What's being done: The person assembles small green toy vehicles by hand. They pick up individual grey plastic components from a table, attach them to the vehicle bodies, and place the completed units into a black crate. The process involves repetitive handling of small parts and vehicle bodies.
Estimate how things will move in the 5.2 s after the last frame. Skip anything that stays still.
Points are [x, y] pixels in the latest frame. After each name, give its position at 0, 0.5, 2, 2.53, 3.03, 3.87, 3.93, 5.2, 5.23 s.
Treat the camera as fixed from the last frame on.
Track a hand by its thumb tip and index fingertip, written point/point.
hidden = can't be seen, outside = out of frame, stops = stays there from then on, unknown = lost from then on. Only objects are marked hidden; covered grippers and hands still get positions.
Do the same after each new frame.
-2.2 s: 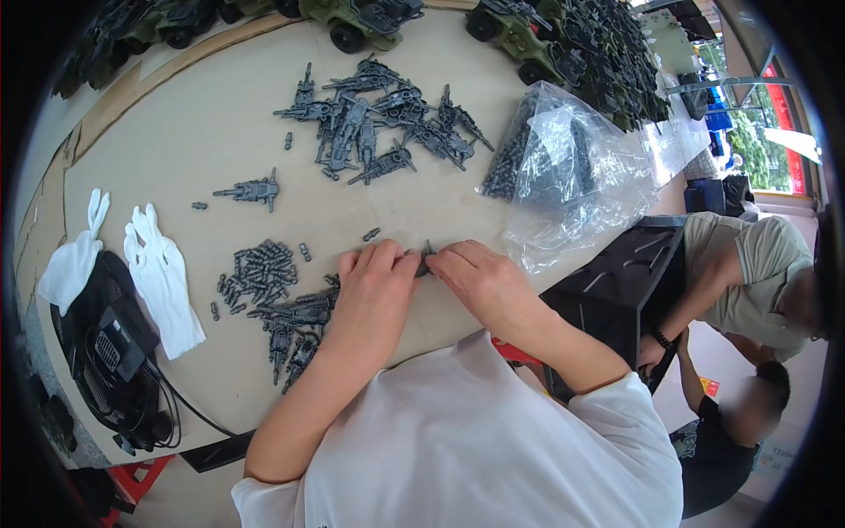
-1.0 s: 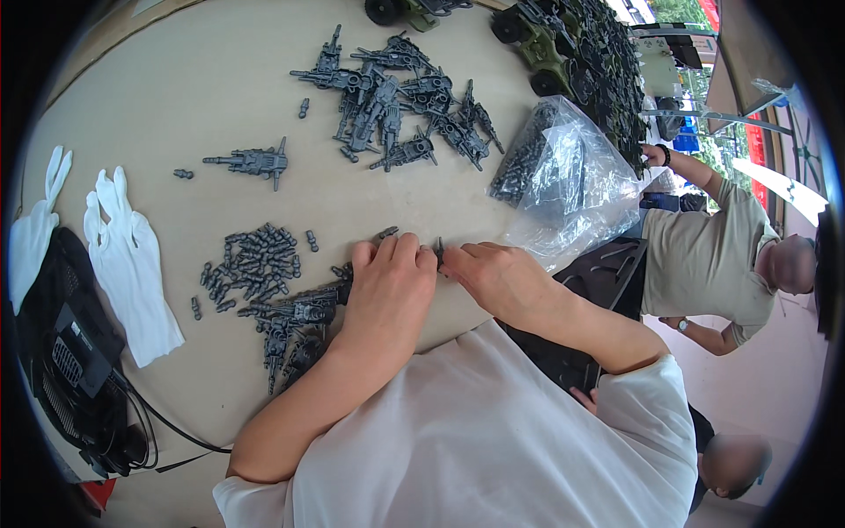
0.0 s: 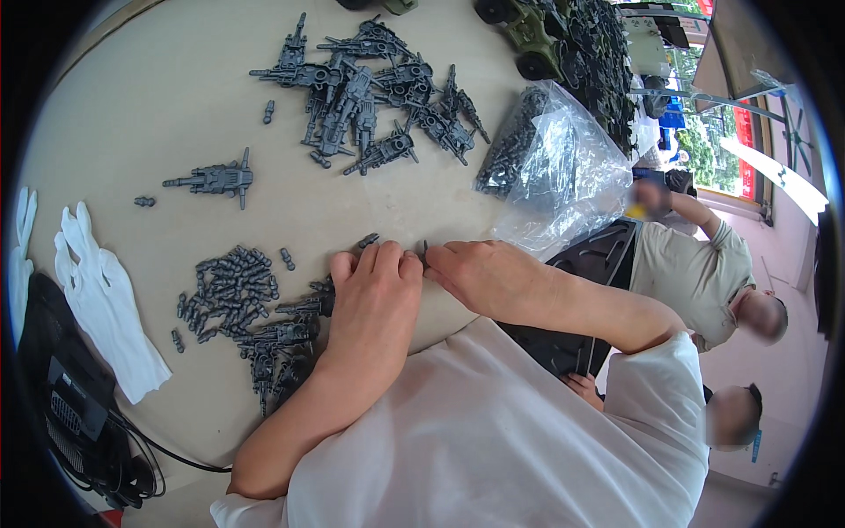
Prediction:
grey toy machine gun: [422, 259] [422, 254] [426, 257] [417, 258] [417, 258] [434, 248] [447, 249] [537, 239] [541, 242]
green toy military vehicle: [380, 4] [380, 4] [380, 4] [380, 4] [380, 4] [380, 4] [380, 4] [473, 91] [483, 135]
left hand: [402, 292]/[410, 271] [402, 288]/[408, 271] [406, 283]/[409, 265] [402, 285]/[409, 263] [402, 282]/[409, 262] [423, 274]/[423, 246] [438, 278]/[433, 246] [460, 144]/[441, 70] [465, 195]/[457, 121]
right hand: [453, 278]/[446, 268] [458, 277]/[434, 259] [454, 280]/[439, 266] [443, 276]/[439, 265] [446, 272]/[437, 261] [486, 250]/[464, 220] [499, 258]/[470, 214] [557, 229]/[533, 202] [563, 232]/[537, 204]

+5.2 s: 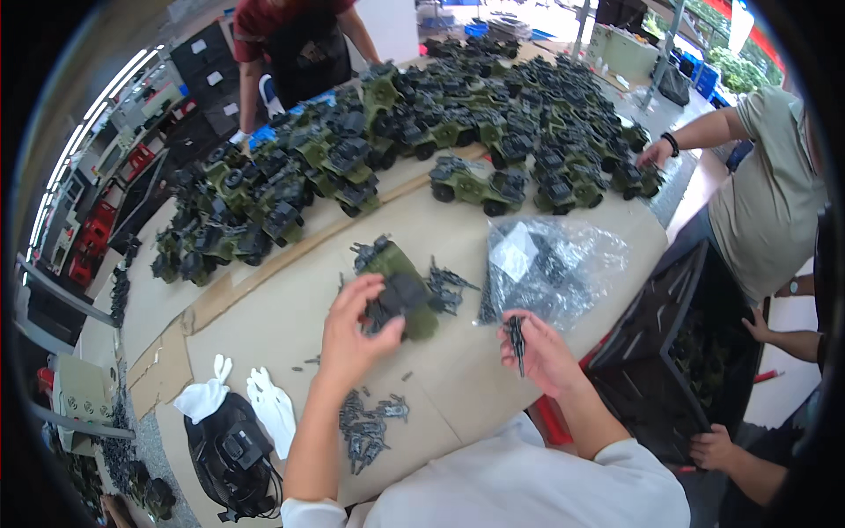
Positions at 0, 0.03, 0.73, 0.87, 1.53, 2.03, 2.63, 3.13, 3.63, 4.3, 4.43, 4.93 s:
grey toy machine gun: [516, 341] [519, 341] [537, 346] [538, 345] [490, 361] [480, 377] [512, 332] [507, 342] [504, 346] [506, 338] [510, 332] [489, 408]
green toy military vehicle: [399, 288] [410, 307] [466, 356] [470, 355] [429, 345] [429, 345] [439, 344] [436, 346] [438, 345] [436, 348] [436, 347] [400, 405]
left hand: [401, 318]/[379, 288] [414, 341]/[391, 309] [433, 391]/[442, 313] [436, 377]/[459, 305] [493, 380]/[490, 345] [490, 394]/[483, 363] [477, 381]/[472, 334] [478, 378]/[472, 335] [480, 375]/[473, 334] [441, 392]/[434, 374] [447, 369]/[452, 353] [410, 410]/[410, 389]
right hand: [526, 325]/[502, 316] [529, 325]/[504, 316] [553, 329]/[533, 320] [555, 327]/[535, 323] [511, 351]/[503, 374] [499, 397]/[491, 372] [524, 348]/[520, 330] [516, 361]/[516, 336] [507, 319]/[503, 314] [489, 353]/[485, 323] [493, 344]/[490, 321] [477, 350]/[449, 396]

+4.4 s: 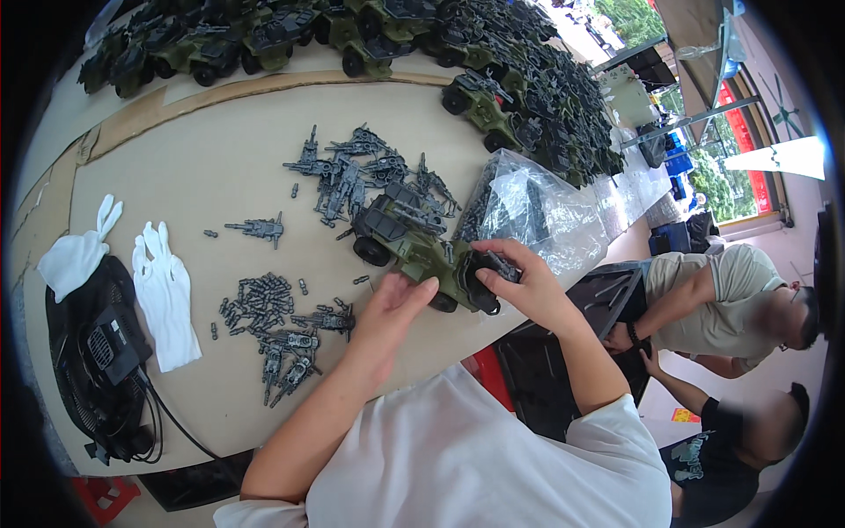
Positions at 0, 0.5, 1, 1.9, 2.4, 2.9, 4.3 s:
grey toy machine gun: [502, 267] [481, 342] [456, 371] [441, 386] [451, 387] [638, 284] hidden
green toy military vehicle: [422, 253] [380, 314] [365, 348] [360, 370] [359, 350] [625, 213] hidden
left hand: [434, 284]/[427, 268] [390, 323]/[380, 296] [366, 355]/[374, 334] [359, 388]/[352, 366] [343, 361]/[347, 335] [368, 284]/[331, 206] [270, 60]/[235, 49]
right hand: [484, 273]/[481, 248] [497, 271]/[427, 316] [452, 290]/[401, 348] [451, 309]/[407, 364] [456, 299]/[402, 337] [620, 285]/[630, 258] [394, 302]/[390, 271]

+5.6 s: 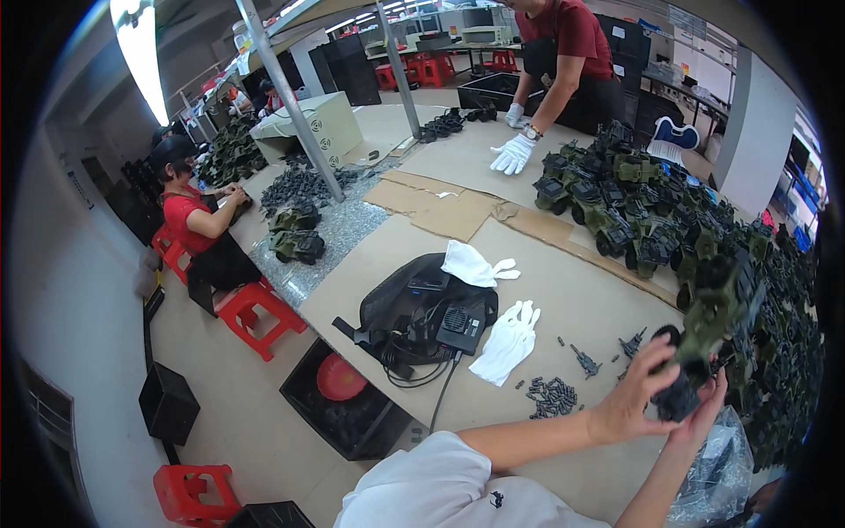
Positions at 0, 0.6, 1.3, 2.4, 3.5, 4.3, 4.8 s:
grey toy machine gun: hidden hidden [653, 437] [633, 451] [631, 475] [618, 500] [609, 509]
green toy military vehicle: [706, 330] [670, 383] [581, 391] [586, 392] [594, 406] [595, 433] [591, 442]
left hand: [671, 418]/[676, 365] [638, 416]/[648, 378] [572, 367]/[589, 366] [584, 393]/[588, 374] [593, 412]/[600, 402] [583, 458]/[596, 441] [574, 471]/[588, 454]
right hand: [722, 375]/[713, 360] [685, 396]/[682, 384] [654, 449]/[655, 428] [640, 461]/[643, 440] [644, 468]/[634, 464] [655, 476]/[614, 496] [641, 483]/[604, 475]

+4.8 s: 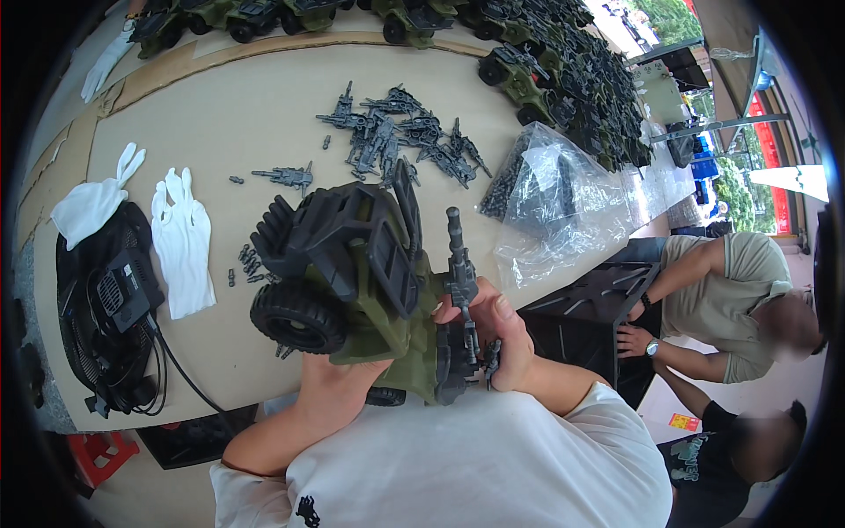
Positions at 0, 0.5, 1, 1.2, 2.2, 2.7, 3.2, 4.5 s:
grey toy machine gun: [492, 359] [487, 364] [486, 352] [484, 336] hidden hidden hidden hidden
green toy military vehicle: [376, 301] [378, 311] [391, 297] [366, 281] [617, 209] [642, 211] [642, 211] hidden
green toy military vehicle: outside outside outside outside outside outside [289, 102] [321, 84]
left hand: [394, 346]/[389, 309] [397, 363]/[397, 317] [410, 335]/[405, 298] [389, 301]/[388, 269] [262, 58]/[247, 40] [331, 13]/outside [310, 177]/[291, 121] [305, 78]/[315, 81]
right hand: [506, 298]/[438, 315] [495, 300]/[439, 321] [495, 294]/[452, 309] [497, 287]/[439, 283] [620, 230]/[636, 231] [432, 158]/[427, 149] [324, 256]/[320, 248] [497, 197]/[464, 173]

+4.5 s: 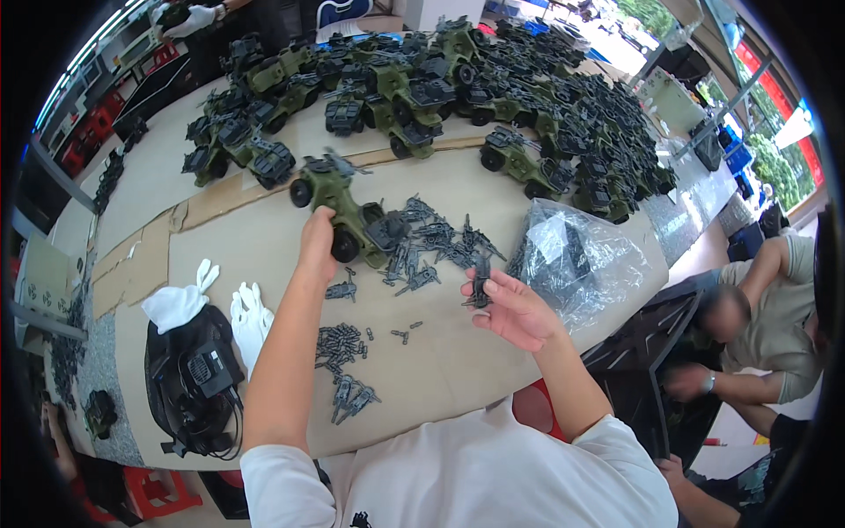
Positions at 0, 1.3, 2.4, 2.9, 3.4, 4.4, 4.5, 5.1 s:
green toy military vehicle: [346, 211] [353, 338] [354, 350] [362, 362] [375, 369] [382, 389] [383, 384] [666, 211]
grey toy machine gun: [481, 280] [451, 324] [468, 368] [473, 371] [486, 392] [489, 413] [486, 411] hidden
left hand: [331, 210]/[341, 209] [340, 350]/[348, 321] [348, 370]/[348, 329] [362, 386]/[364, 350] [393, 398]/[393, 383] [406, 433]/[404, 417] [402, 428]/[400, 406] [315, 258]/[299, 220]
right hand: [490, 287]/[464, 270] [460, 344]/[439, 306] [482, 367]/[451, 344] [483, 345]/[461, 373] [485, 341]/[444, 371] [475, 371]/[436, 359] [473, 366]/[431, 359] [682, 256]/[680, 238]

